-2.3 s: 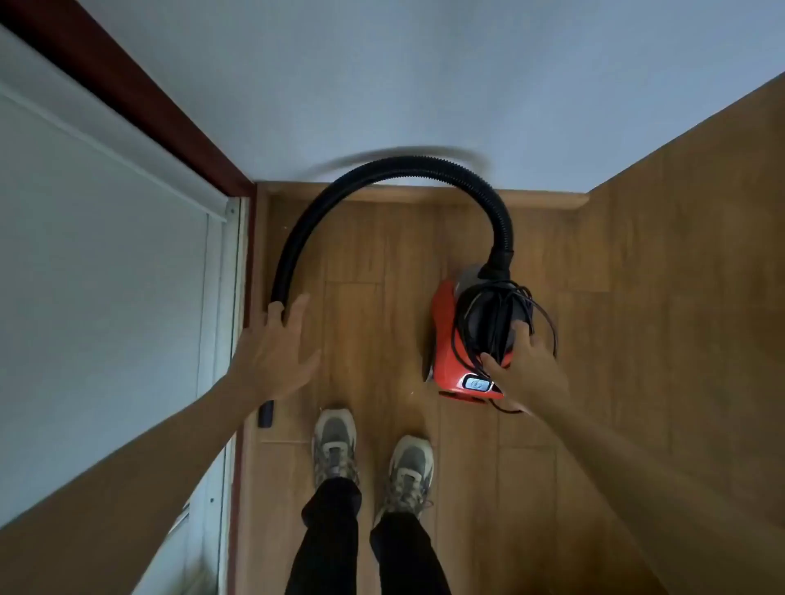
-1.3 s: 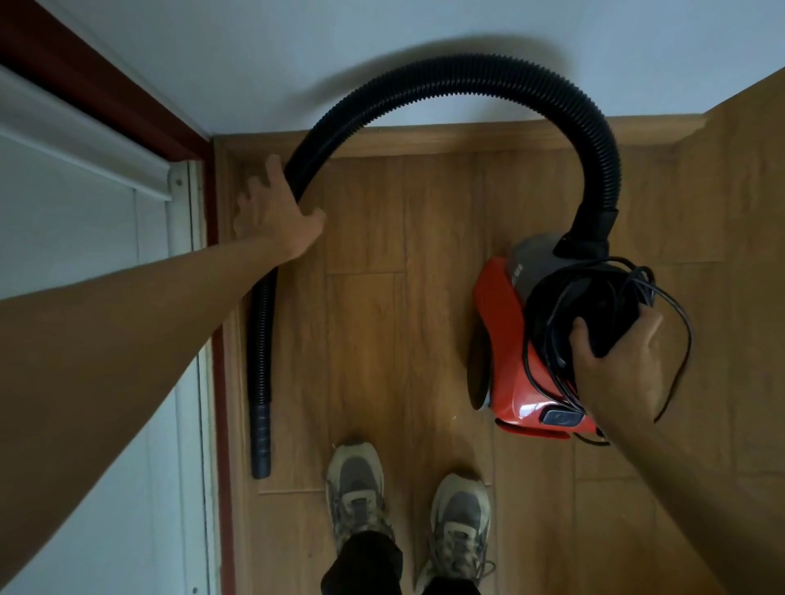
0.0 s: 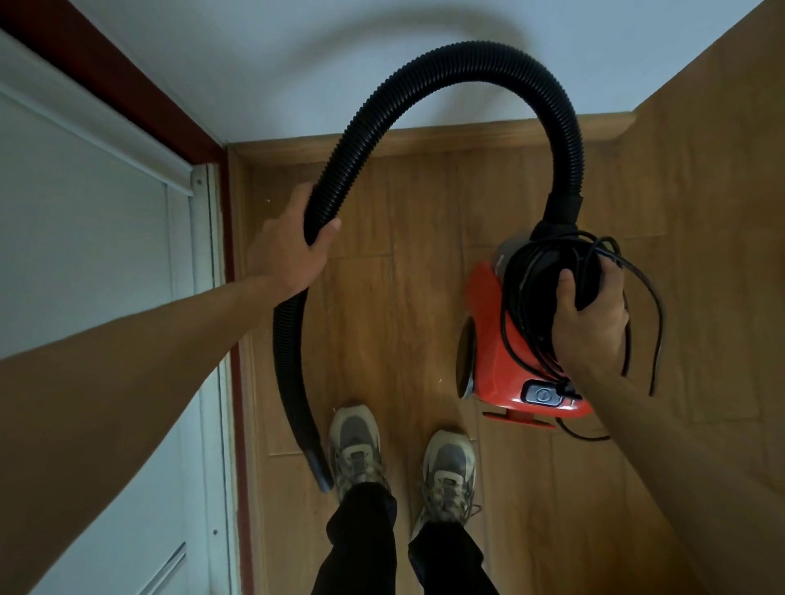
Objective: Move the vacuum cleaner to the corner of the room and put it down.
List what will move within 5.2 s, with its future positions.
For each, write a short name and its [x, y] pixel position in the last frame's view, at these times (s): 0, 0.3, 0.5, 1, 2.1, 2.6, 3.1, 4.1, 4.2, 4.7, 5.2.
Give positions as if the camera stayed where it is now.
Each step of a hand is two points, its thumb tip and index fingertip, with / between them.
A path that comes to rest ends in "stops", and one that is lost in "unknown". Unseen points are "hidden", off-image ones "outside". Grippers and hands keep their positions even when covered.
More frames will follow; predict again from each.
red and black canister vacuum cleaner: [537, 331] [592, 336] [659, 335] outside hidden hidden hidden hidden hidden hidden hidden
black ribbed vacuum hose: [383, 108] outside outside hidden hidden hidden hidden hidden hidden hidden hidden
black power plug with cord: [567, 386] [648, 417] [740, 432] outside hidden hidden hidden hidden hidden hidden hidden
left hand: [337, 218]/[324, 186] [384, 214]/[368, 179] [468, 180]/[447, 141] outside unknown
right hand: [569, 268]/[595, 250] [669, 256]/[702, 229] outside unknown

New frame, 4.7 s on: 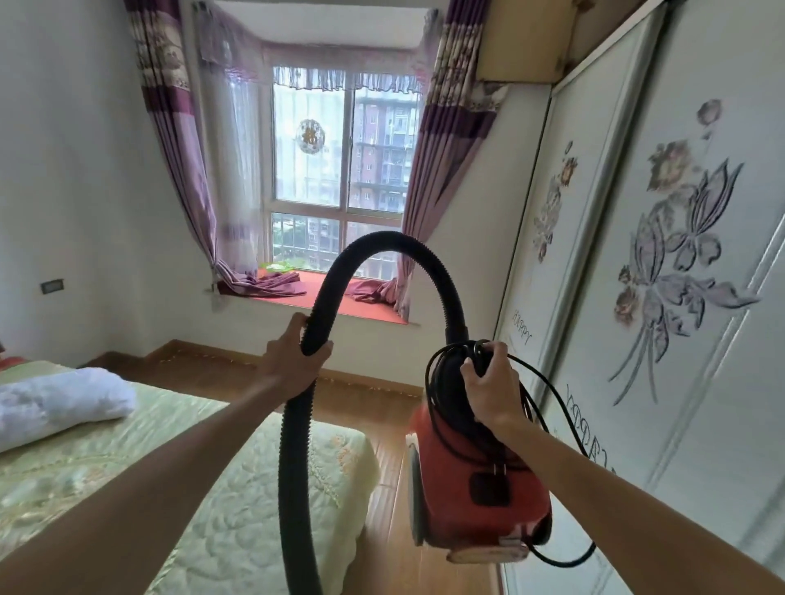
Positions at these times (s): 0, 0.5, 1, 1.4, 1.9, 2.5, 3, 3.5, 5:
red and black canister vacuum cleaner: [476, 458] [488, 383] [488, 340] [477, 322] [465, 294] [447, 276] [416, 267] [363, 263] [228, 251]
black ribbed vacuum hose: [334, 285] [393, 261] [408, 247] [413, 245] [412, 235] [395, 227] [357, 224] [300, 225] [159, 221]
black power plug with cord: [498, 454] [502, 382] [498, 338] [486, 320] [473, 293] [453, 275] [420, 267] [368, 261] [235, 251]
left hand: [330, 341]/[312, 330] [387, 306]/[375, 298] [405, 283]/[396, 275] [409, 273]/[403, 265] [409, 259]/[405, 253] [395, 248]/[389, 245] [361, 243]/[354, 242] [308, 242]/[300, 240] [175, 241]/[168, 241]
right hand: [467, 357]/[480, 350] [484, 317]/[493, 312] [482, 289]/[489, 286] [475, 280]/[480, 278] [465, 262]/[469, 260] [441, 249]/[444, 248] [405, 244]/[406, 241] [349, 242]/[349, 239] [213, 235]/[212, 232]

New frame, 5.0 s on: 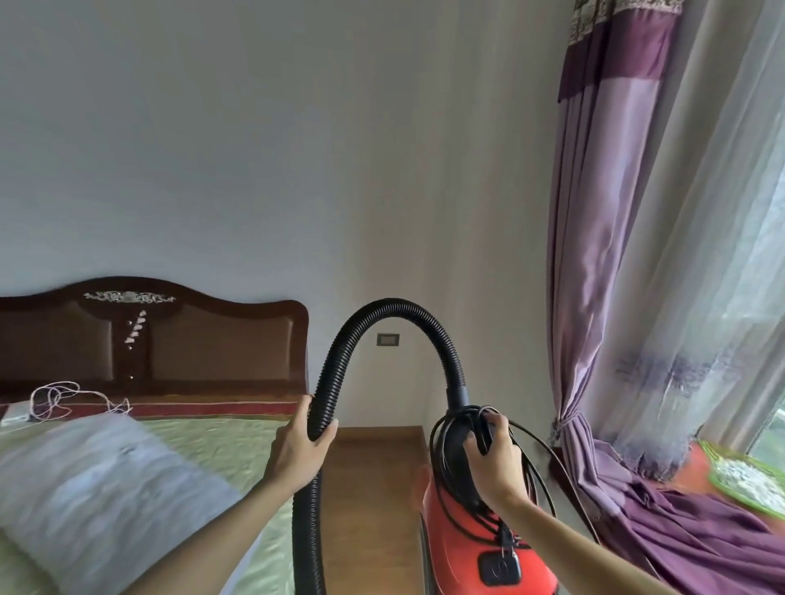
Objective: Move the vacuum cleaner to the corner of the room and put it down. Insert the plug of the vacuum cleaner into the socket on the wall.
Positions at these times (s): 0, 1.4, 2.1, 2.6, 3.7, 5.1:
red and black canister vacuum cleaner: [482, 521] [546, 540] outside outside outside outside
black ribbed vacuum hose: [340, 350] [560, 435] [575, 573] outside outside outside
black power plug with cord: [504, 537] outside hidden hidden hidden outside
left hand: [336, 420]/[322, 411] [524, 477]/[522, 464] [516, 592]/[520, 571] outside outside outside
right hand: [471, 435]/[479, 418] [583, 591]/outside outside outside outside outside

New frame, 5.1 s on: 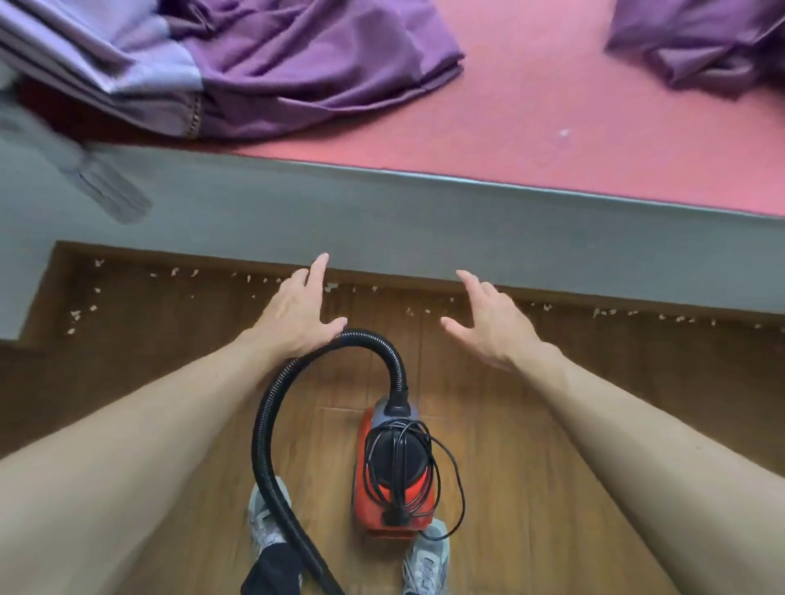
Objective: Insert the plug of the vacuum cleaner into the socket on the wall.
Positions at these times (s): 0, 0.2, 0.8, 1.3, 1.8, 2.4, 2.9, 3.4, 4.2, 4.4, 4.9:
left hand: [348, 316]/[321, 249] [360, 231]/[331, 132] unknown
right hand: [443, 314]/[461, 267] [505, 224]/[529, 152] unknown

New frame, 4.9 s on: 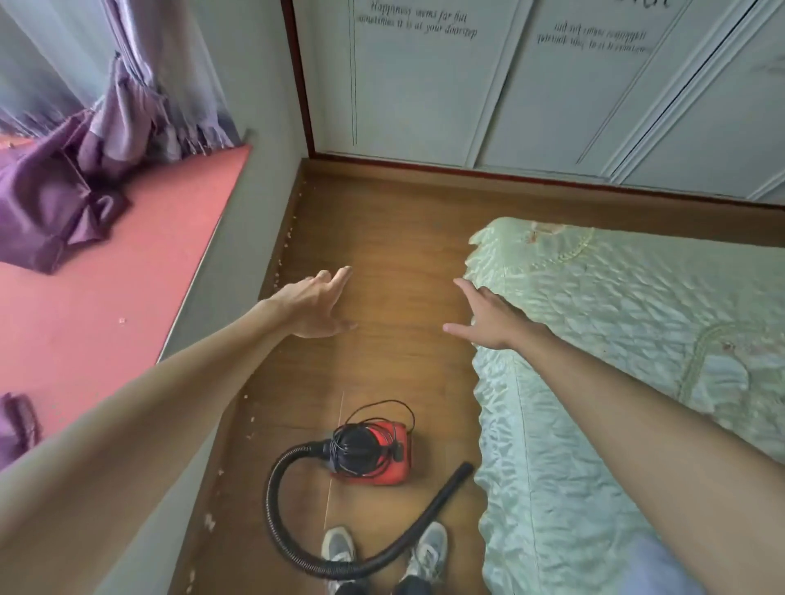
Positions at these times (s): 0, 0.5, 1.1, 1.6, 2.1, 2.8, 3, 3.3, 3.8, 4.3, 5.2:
black power plug with cord: [394, 450] [394, 450] [394, 450] [394, 450] [396, 441] [418, 386] [435, 362] [476, 315] [630, 173] outside hidden
left hand: [357, 320]/[350, 263] [362, 436]/[354, 392] [350, 484]/[346, 449] [342, 462]/[336, 443] [331, 450]/[334, 442] [358, 427]/[358, 424] [380, 412]/[379, 410] [419, 375]/[417, 374] [536, 271]/[535, 273] [726, 173]/[742, 175] outside
right hand: [443, 326]/[457, 278] [423, 429]/[434, 393] [393, 492]/[405, 466] [386, 457]/[394, 461] [389, 443]/[391, 448] [412, 385]/[409, 396] [428, 362]/[428, 372] [469, 315]/[471, 322] [616, 175]/[619, 181] outside unknown

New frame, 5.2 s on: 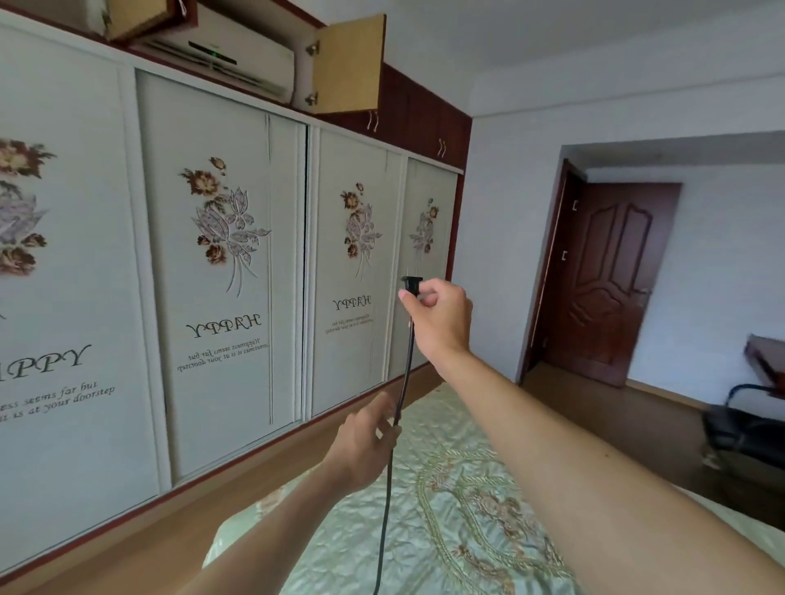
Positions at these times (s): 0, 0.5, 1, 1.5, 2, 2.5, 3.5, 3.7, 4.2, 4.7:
black power plug with cord: [411, 286] [732, 278] outside hidden hidden hidden hidden hidden hidden hidden
left hand: [392, 425]/[394, 421] [648, 456]/[656, 456] outside unknown
right hand: [402, 289]/[411, 294] [717, 280]/[736, 298] outside unknown

